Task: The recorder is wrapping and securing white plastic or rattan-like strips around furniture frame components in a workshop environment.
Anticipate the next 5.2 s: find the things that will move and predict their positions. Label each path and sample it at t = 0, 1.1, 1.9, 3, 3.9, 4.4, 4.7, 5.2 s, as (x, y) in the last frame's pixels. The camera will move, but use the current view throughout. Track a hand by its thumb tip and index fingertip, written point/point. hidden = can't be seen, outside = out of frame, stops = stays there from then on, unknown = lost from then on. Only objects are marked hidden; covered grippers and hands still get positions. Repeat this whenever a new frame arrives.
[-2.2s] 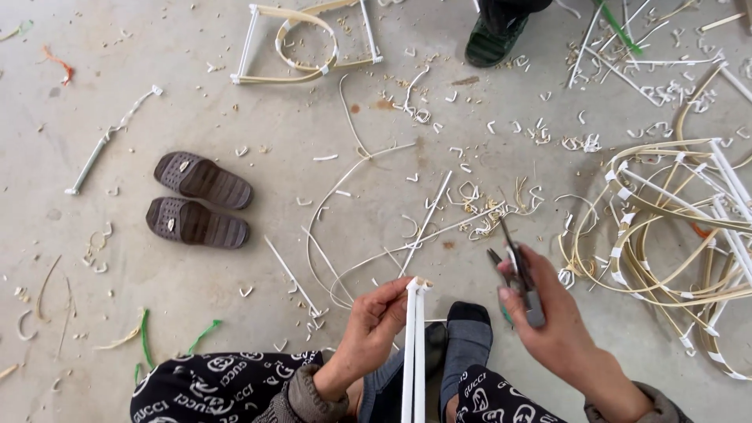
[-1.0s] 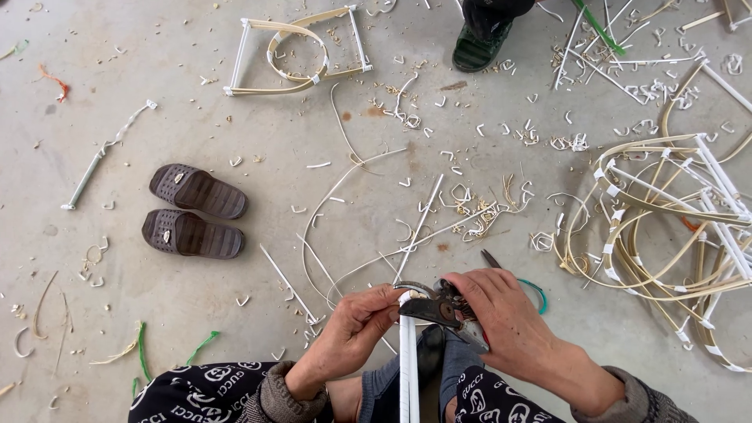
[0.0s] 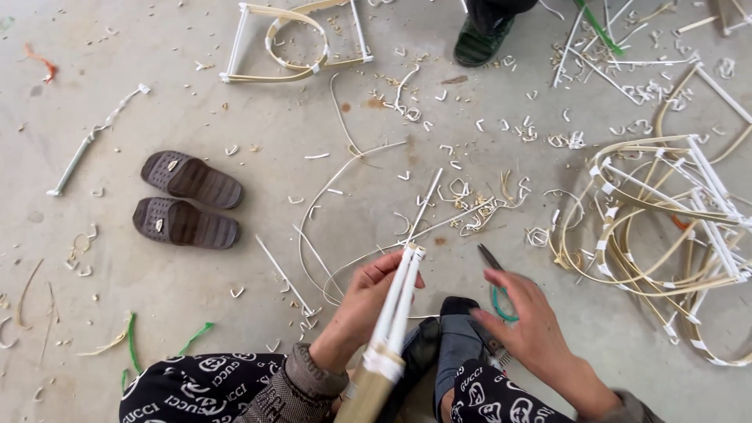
double U-shaped rattan frame with white crossbars: (385, 341) (410, 354) (421, 354) (426, 348) (406, 309) (389, 261) (406, 280) (450, 249)
left hand: (405, 267)/(421, 254) (422, 296)/(436, 285) (421, 298)/(434, 277) (409, 287)/(425, 263) (374, 261)/(378, 221) (374, 268)/(374, 219) (365, 266)/(365, 212) (396, 328)/(395, 265)
right hand: (477, 323)/(491, 275) (456, 294)/(442, 277) (458, 298)/(451, 272) (447, 287)/(448, 263) (524, 245)/(511, 231) (479, 257)/(472, 237) (441, 276)/(436, 258) (470, 247)/(456, 248)

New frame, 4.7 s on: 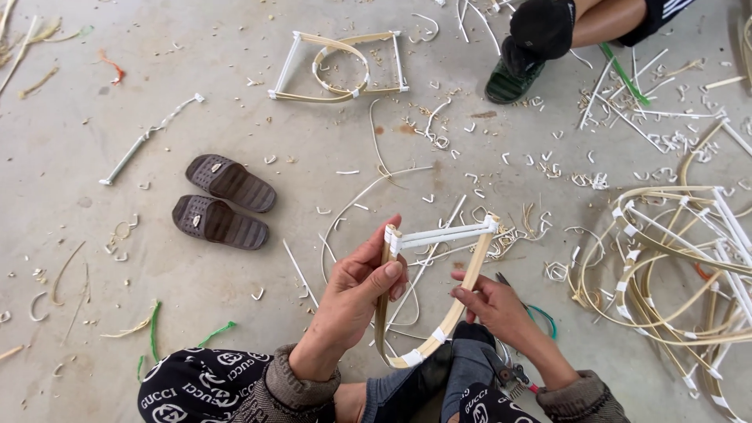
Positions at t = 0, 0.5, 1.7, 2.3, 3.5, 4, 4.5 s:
double U-shaped rattan frame with white crossbars: (429, 288) (472, 264) hidden (269, 66) stops
U-shaped rattan frame with loose ends: hidden hidden (686, 257) (488, 242) (358, 363) (346, 343) (334, 323)
white wrapped crossbar rod: hidden hidden hidden (517, 168) hidden hidden (421, 318)
left hand: (398, 266)/(398, 219) (422, 328)/(425, 269) (337, 219)/(341, 206) (411, 209)/(419, 185) (418, 412)/(418, 405) unknown
right hand: (460, 292)/(455, 274) (491, 264)/(476, 265) (639, 248)/(668, 229) (508, 309)/(509, 298) (442, 406)/(451, 406) unknown

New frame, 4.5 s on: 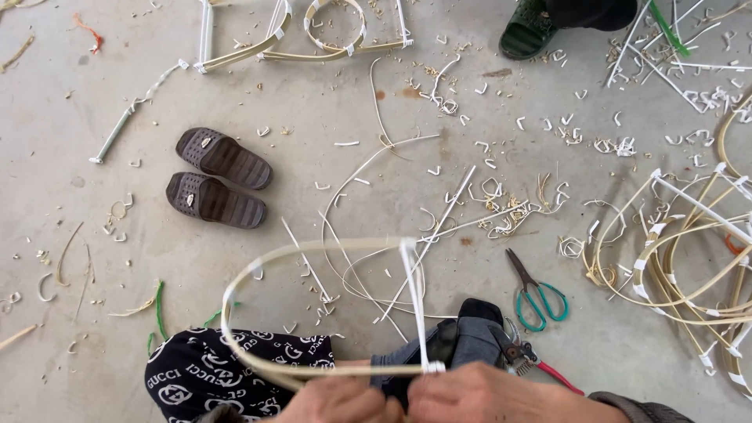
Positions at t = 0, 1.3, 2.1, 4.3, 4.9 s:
U-shaped rattan frame with loose ends: (323, 311) (277, 302) (368, 286) (395, 235) (487, 198)
white wrapped crossbar rod: (417, 305) (435, 276) (476, 275) hidden hidden
single U-shaped rattan frame with white crossbar: hidden hidden hidden outside (703, 228)
left hand: (390, 411)/(368, 418) outside/(332, 404) (417, 252)/(444, 248) (409, 314)/(417, 309) (478, 282)/(497, 275)
right hand: outside/(436, 421) (465, 404)/(463, 396) (529, 380)/(540, 380) (491, 229)/(503, 189) (667, 269)/(668, 266)

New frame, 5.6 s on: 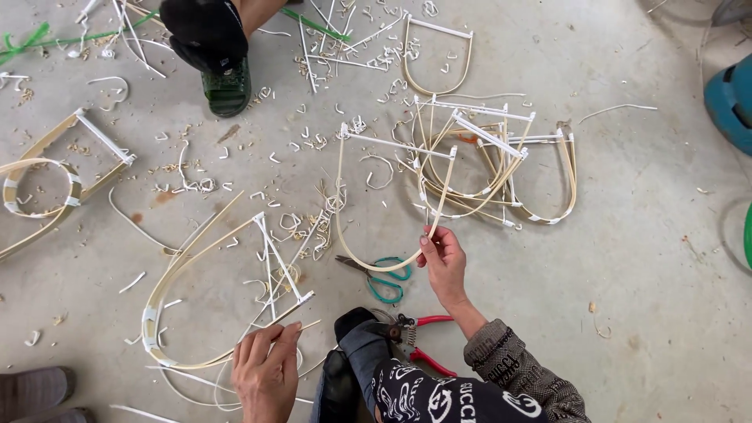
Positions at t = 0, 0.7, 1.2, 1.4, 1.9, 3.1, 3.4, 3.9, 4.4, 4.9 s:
U-shaped rattan frame with loose ends: (223, 294) (211, 296) (253, 306) (260, 301) (312, 254) (353, 246) stops
single U-shaped rattan frame with white crossbar: (390, 202) (658, 260) (622, 275) stops
double U-shaped rattan frame with white crossbars: (470, 165) (470, 165) (480, 166) (527, 204) (484, 213) (239, 347) (224, 384) outside (204, 421) (240, 323)
left hand: (295, 338)/(296, 323) (285, 346)/(284, 331) (326, 369)/(328, 351) (330, 361)/(332, 344) (372, 328)/(381, 309) (233, 352)/(226, 320) (176, 344)/(171, 327) (192, 342)/(189, 321) (182, 351)/(186, 317) (208, 414)/(231, 390)
right hand: (424, 239)/(423, 231) (615, 269)/(614, 271) (483, 209)/(479, 218) (491, 216)/(485, 224) (469, 228)/(466, 222) (355, 375)/(356, 362) (336, 404)/(340, 393) outside outside (334, 265)/(314, 268)

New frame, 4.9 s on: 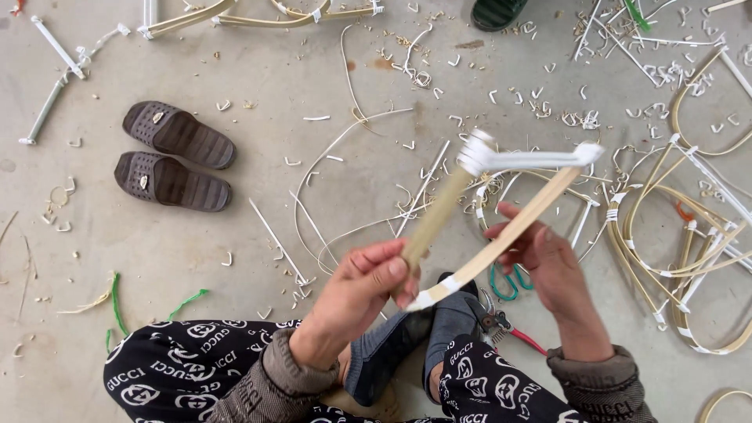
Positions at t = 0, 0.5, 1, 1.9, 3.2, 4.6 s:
double U-shaped rattan frame with white crossbars: (493, 217) (514, 229) (498, 226) (433, 165) (380, 266) (296, 10)
left hand: (399, 263)/(420, 259) (431, 309)/(453, 291) (362, 286)/(389, 274) (368, 228)/(377, 201) (333, 196)/(339, 179) (238, 75)/(245, 80)
right hand: (543, 225)/(509, 212) (462, 247)/(468, 233) (566, 225)/(544, 201) (488, 267)/(498, 249) (437, 316)/(428, 262) (549, 240)/(534, 235)

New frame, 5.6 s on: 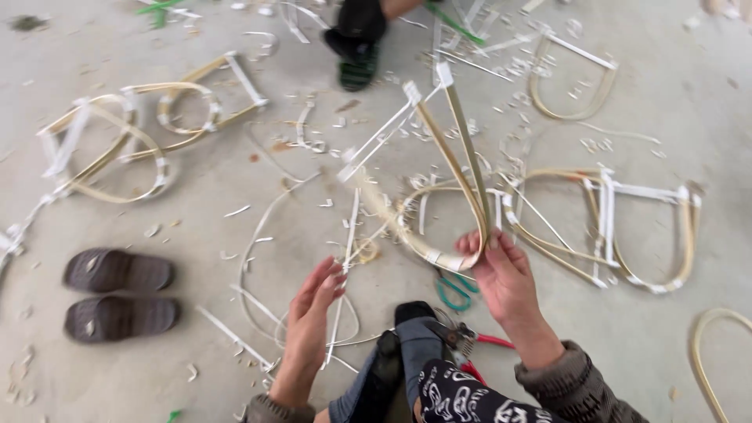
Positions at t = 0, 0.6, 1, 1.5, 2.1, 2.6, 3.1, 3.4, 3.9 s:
split U-shaped rattan frame with white crossbars: (423, 176) (261, 245) (260, 285) (273, 336) (395, 329) (392, 334) (295, 280) (286, 317) (285, 376)
left hand: (328, 280)/(330, 260) (277, 289)/(295, 276) (323, 359)/(329, 344) (344, 413)/(349, 404) (299, 369)/(313, 330) (410, 288)/(415, 249) (305, 235)/(312, 222) (304, 338)/(313, 313) outside
right hand: (491, 243)/(482, 240) (477, 231)/(461, 212) (374, 362)/(356, 325) (383, 416)/(384, 406) (395, 397)/(411, 389) (397, 421)/(410, 410) (422, 351)/(418, 339) (374, 329)/(361, 285) (420, 369)/(420, 370)

